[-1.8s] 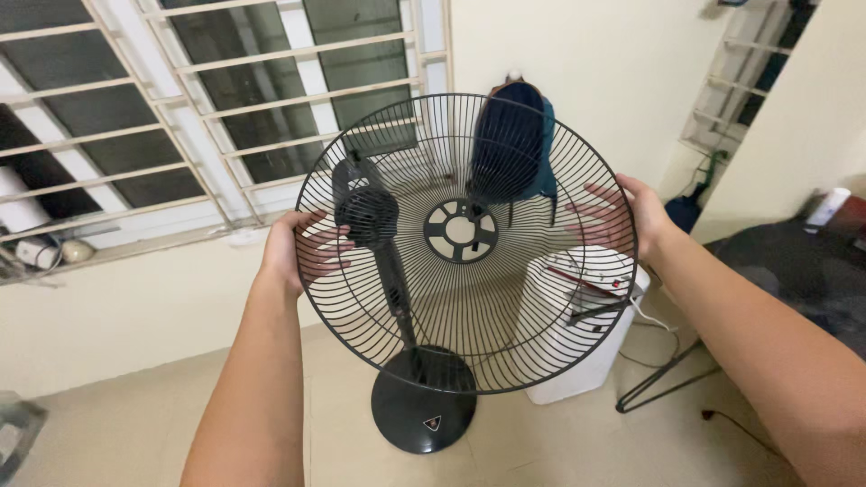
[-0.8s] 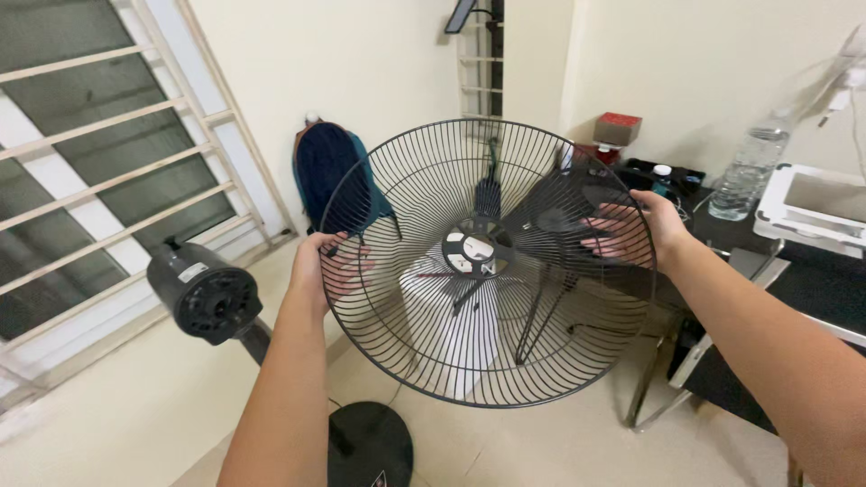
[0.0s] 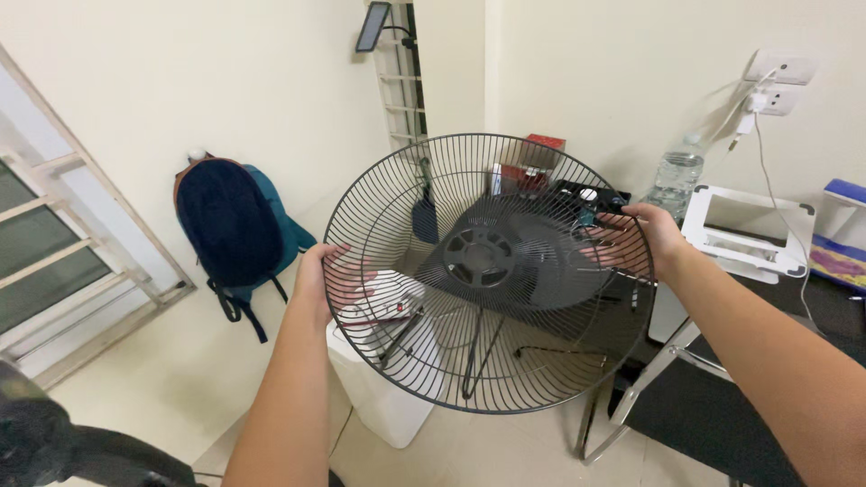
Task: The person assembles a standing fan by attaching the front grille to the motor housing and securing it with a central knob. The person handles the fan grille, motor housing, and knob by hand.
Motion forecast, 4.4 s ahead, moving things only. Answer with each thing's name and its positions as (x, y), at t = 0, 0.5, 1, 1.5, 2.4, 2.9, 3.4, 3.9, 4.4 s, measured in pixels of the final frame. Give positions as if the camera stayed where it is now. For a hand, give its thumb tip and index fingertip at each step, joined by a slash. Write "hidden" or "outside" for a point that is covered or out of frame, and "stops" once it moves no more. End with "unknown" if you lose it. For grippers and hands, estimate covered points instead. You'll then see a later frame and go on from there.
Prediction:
black wire fan grille: (482, 262) (516, 221) (510, 187) (521, 187) (531, 203) (531, 208) (530, 215) (519, 217) (519, 217)
left hand: (331, 248)/(348, 247) (383, 224)/(395, 228) (419, 204)/(424, 203) (447, 206)/(449, 212) (459, 228)/(459, 229) (460, 231)/(461, 229) (454, 242)/(456, 246) (447, 229)/(441, 240) (410, 216)/(407, 221)
right hand: (626, 209)/(599, 218) (645, 204)/(626, 204) (653, 210)/(629, 217) (656, 222)/(643, 227) (644, 243)/(629, 248) (644, 246)/(625, 253) (634, 250)/(618, 264) (641, 234)/(653, 248) (625, 211)/(631, 216)

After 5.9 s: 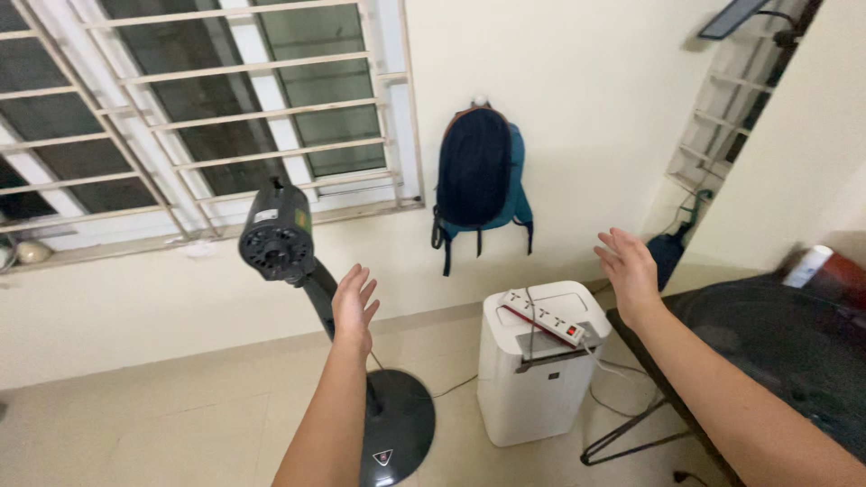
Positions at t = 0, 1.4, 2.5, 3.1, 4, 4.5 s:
black standing fan motor housing on its stand: (277, 235) (277, 235) (286, 229) (285, 229) (303, 234) (303, 233)
left hand: (363, 273)/(359, 265) (273, 218)/(292, 223) (295, 222)/(294, 239) (292, 220)/(310, 227) (291, 217)/(325, 237) (295, 218)/(320, 231)
right hand: (621, 235)/(612, 230) (349, 218)/(363, 231) (332, 216)/(331, 235) (330, 217)/(323, 237) (338, 217)/(351, 233) (338, 216)/(329, 240)

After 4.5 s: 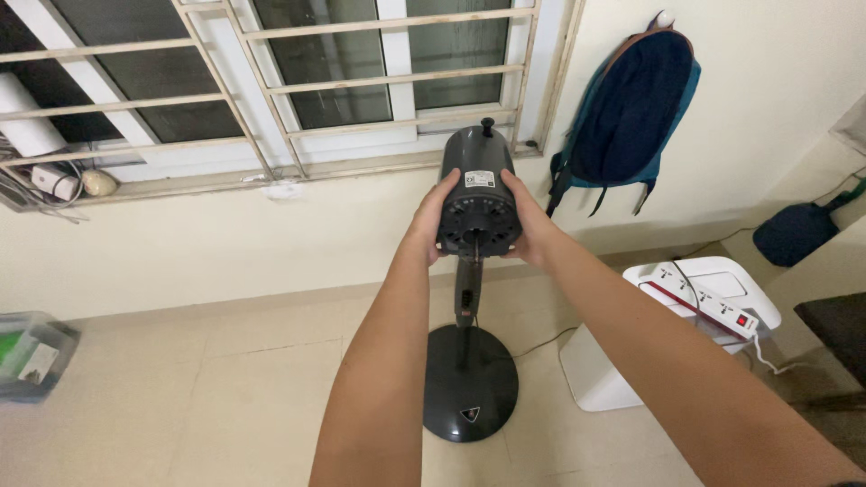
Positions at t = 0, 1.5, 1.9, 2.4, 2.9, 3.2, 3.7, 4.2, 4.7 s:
black standing fan motor housing on its stand: (479, 195) (477, 194) (472, 191) (459, 187) (459, 190) (459, 199) stops
left hand: (454, 170)/(466, 184) (455, 177)/(465, 195) (455, 173)/(480, 194) (451, 171)/(480, 192) (452, 173)/(481, 194) (417, 179)/(425, 191) (413, 168)/(427, 173) (404, 229)/(411, 239) (451, 293)/(462, 299)
right hand: (509, 170)/(476, 197) (507, 176)/(478, 196) (511, 172)/(486, 196) (505, 169)/(484, 189) (507, 171)/(492, 191) (552, 174)/(542, 201) (589, 216)/(570, 240) (694, 292)/(656, 312) outside/(795, 379)

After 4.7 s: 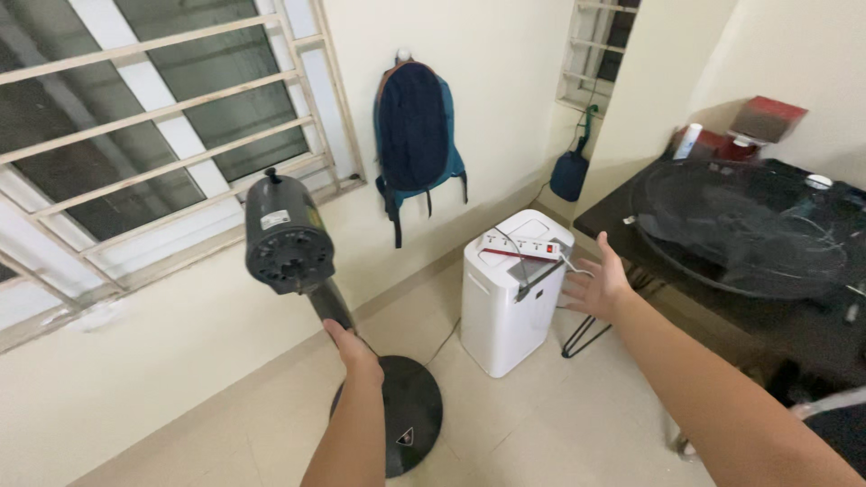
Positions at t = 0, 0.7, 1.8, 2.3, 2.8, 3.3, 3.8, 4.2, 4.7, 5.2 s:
black wire fan grille: (741, 227) (741, 227) (741, 227) (741, 227) (741, 227) (741, 227) (737, 243) (736, 246) (738, 244) (745, 237)
left hand: (326, 321)/(345, 325) (534, 247)/(535, 260) (624, 155)/(611, 183) (646, 139)/(624, 169) (650, 149)/(632, 176) (645, 164)/(634, 188) (645, 180)/(636, 206) (637, 201)/(611, 212) (642, 206)/(614, 214) (642, 208)/(621, 209)
right hand: (602, 232)/(578, 262) (850, 267)/(785, 294) outside outside outside outside outside/(856, 295) outside outside/(861, 277) outside

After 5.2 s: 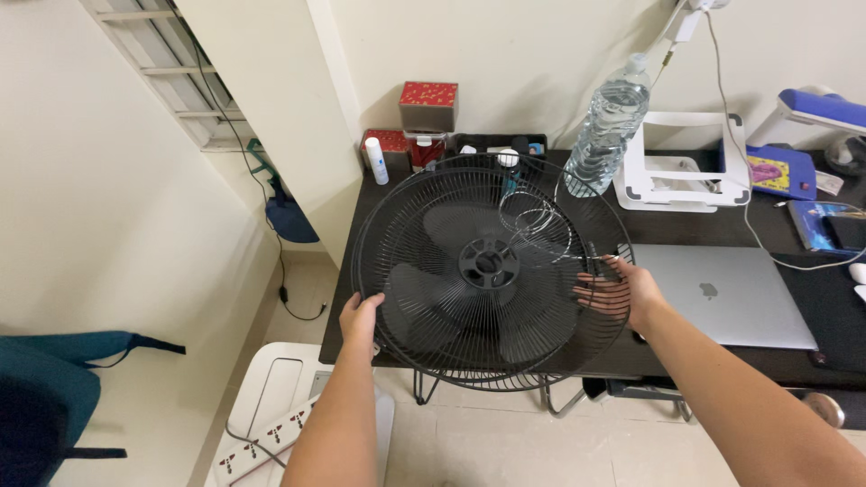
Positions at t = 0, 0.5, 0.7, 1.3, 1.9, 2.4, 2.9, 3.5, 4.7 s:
black wire fan grille: (490, 266) (495, 263) (495, 263) (490, 257) (451, 274) (407, 311) (347, 374) (301, 485) outside
left hand: (381, 295)/(363, 293) (347, 259)/(352, 272) (342, 252)/(363, 261) (358, 270)/(370, 254) (309, 317)/(320, 295) (256, 409)/(268, 374) outside outside outside
right hand: (624, 260)/(602, 261) (633, 255)/(611, 257) (637, 252)/(613, 254) (640, 239)/(611, 239) (595, 233)/(566, 237) (546, 235)/(519, 245) (479, 261)/(456, 275) (449, 331)/(422, 345) outside

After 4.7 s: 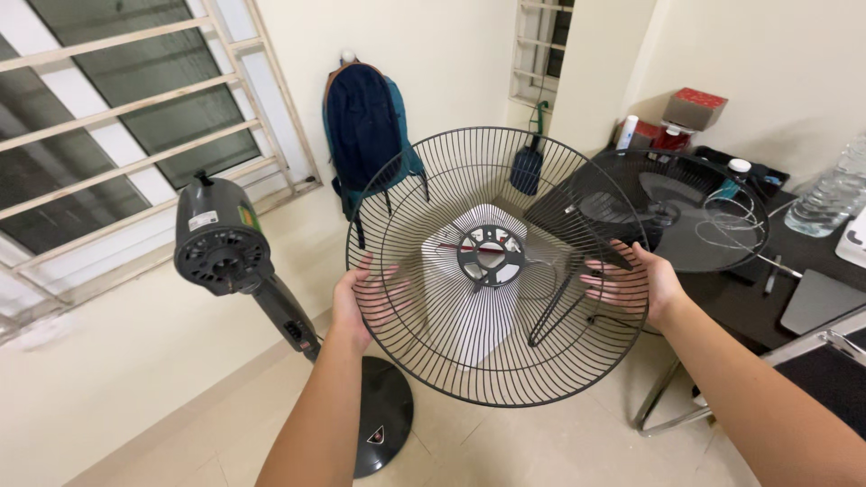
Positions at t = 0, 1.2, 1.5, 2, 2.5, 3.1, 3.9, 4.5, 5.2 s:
black wire fan grille: (491, 258) (411, 297) (378, 305) (326, 289) (275, 279) (250, 263) (242, 267) (245, 267) (246, 278)
left hand: (364, 273)/(374, 254) (257, 387)/(262, 345) (215, 418)/(217, 369) (152, 421)/(144, 378) (112, 406)/(97, 381) (100, 381)/(95, 363) (89, 372)/(96, 364) (110, 377)/(118, 375) (113, 398)/(125, 399)
right hand: (639, 242)/(610, 244) (551, 232)/(522, 236) (520, 230)/(491, 232) (477, 207)/(447, 207) (421, 200)/(403, 214) (391, 188)/(375, 198) (373, 194)/(360, 202) (363, 188)/(352, 196) (358, 188)/(345, 193)

